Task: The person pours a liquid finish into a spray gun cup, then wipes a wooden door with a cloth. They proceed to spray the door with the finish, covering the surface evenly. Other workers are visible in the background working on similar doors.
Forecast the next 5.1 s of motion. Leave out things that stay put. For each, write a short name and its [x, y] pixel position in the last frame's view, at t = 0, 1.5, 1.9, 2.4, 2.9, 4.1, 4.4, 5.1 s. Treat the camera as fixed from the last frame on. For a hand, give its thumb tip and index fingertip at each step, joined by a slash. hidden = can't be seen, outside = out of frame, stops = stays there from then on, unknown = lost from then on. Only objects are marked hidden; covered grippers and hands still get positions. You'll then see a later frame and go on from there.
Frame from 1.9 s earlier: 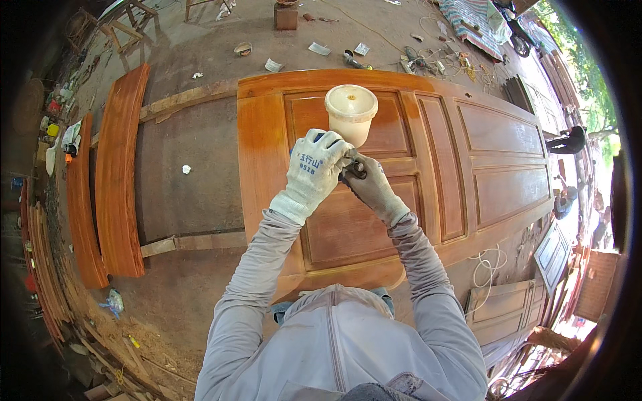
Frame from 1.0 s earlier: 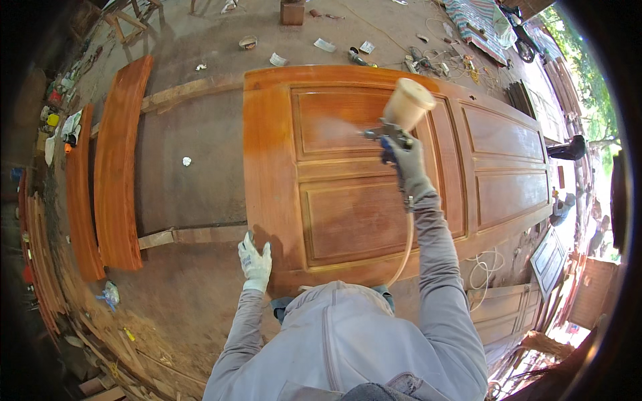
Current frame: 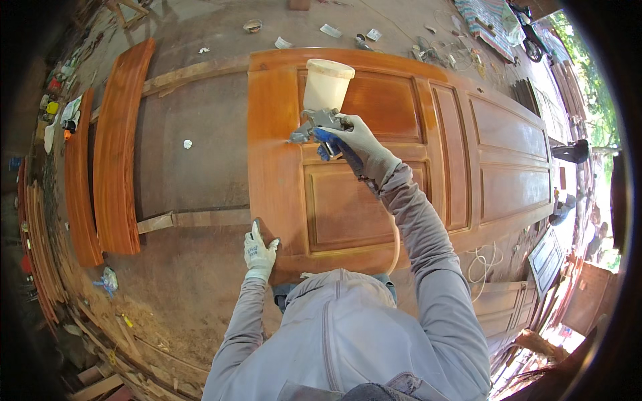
spray gun with white cup: [322, 111] [399, 163] [479, 180] [340, 195] [452, 212] [444, 249] [491, 248] [327, 299]
left hand: [275, 243]/[253, 222] [266, 260]/[255, 259] [261, 262]/[251, 263] [261, 270]/[253, 268] [258, 288]/[258, 288] [259, 301]/[259, 301] [262, 306]/[262, 305] [244, 309]/[245, 309]
right hand: [322, 129]/[321, 130] [388, 181]/[386, 172] [463, 198]/[467, 183] [336, 225]/[333, 211] [436, 228]/[438, 218] [431, 265]/[432, 254] [473, 260]/[478, 249] [326, 321]/[323, 305]

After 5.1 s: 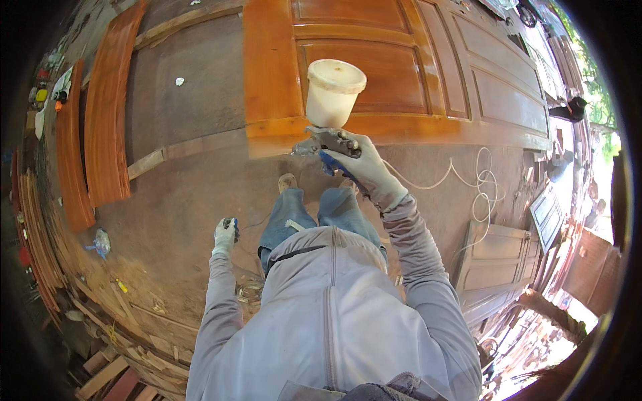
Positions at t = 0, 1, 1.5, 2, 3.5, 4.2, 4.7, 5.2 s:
spray gun with white cup: [327, 122] [512, 179] [489, 170] [512, 150] [494, 71] outside [469, 45] [454, 12]
left hand: [234, 219]/[234, 220] [376, 191]/[366, 184] [475, 167]/[476, 170] [492, 138]/[498, 147] [451, 139]/[440, 140] [423, 188]/[422, 188] [424, 188]/[421, 189] [425, 196]/[423, 197]
right hand: [328, 155]/[322, 137] [498, 186]/[500, 177] [486, 188]/[489, 178] [519, 163]/[520, 159] [501, 94]/[490, 84] outside [481, 63]/[472, 57] [462, 28]/[453, 22]

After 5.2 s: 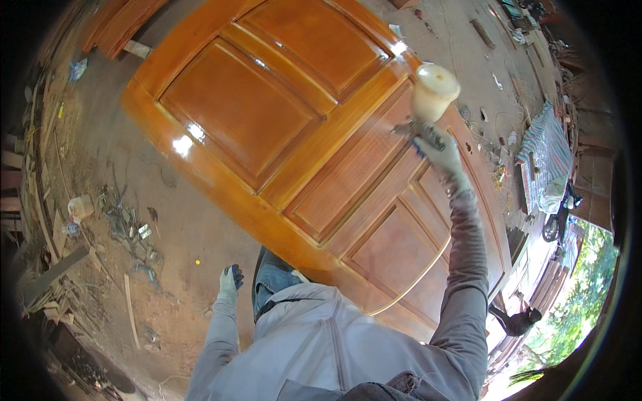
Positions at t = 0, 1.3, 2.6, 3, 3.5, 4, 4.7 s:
spray gun with white cup: [426, 115] [475, 114] [492, 134] [456, 203] [443, 221] [467, 78] [511, 168]
left hand: [233, 265]/[236, 265] [239, 272]/[241, 271] [243, 278]/[245, 277] [266, 297]/[267, 294] [268, 308]/[269, 309] [248, 282]/[248, 282] [241, 262]/[242, 263]
right hand: [415, 141]/[414, 126] [458, 135]/[461, 123] [475, 151]/[481, 139] [448, 227]/[448, 211] [435, 241]/[431, 227] [450, 74]/[448, 73] [499, 162]/[498, 163]

